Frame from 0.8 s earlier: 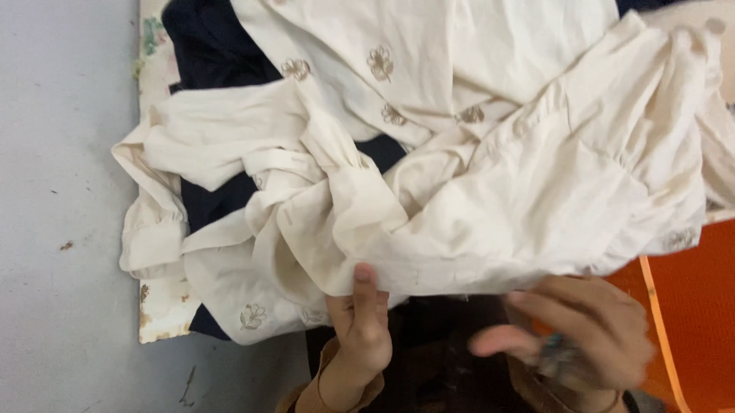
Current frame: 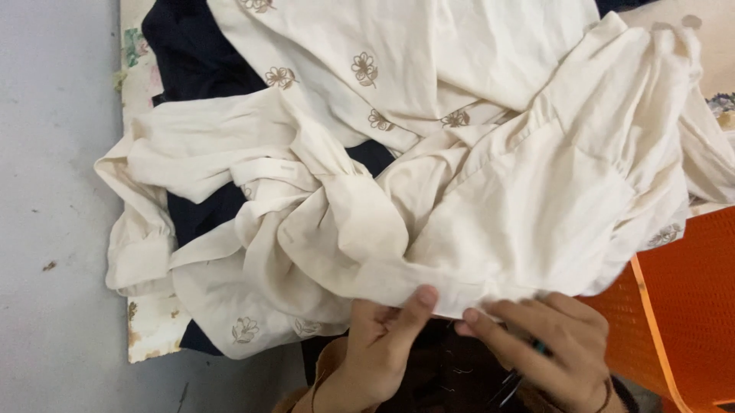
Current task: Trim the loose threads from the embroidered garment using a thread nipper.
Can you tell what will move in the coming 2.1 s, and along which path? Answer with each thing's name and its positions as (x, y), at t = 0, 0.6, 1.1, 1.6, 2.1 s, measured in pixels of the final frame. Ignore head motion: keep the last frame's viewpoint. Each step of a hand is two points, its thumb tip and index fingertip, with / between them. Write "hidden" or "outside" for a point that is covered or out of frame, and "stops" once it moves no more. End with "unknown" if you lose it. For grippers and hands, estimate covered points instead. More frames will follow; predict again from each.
metal thread nipper: (513, 380) (501, 375) (490, 370) (505, 375) (480, 341)
left hand: (435, 292)/(450, 276) (423, 291)/(436, 263) (430, 292)/(448, 268) (425, 287)/(434, 305) (424, 275)/(431, 289)
right hand: (469, 321)/(473, 313) (507, 341)/(505, 329) (479, 314)/(458, 295) (471, 311)/(469, 293) (458, 307)/(460, 281)

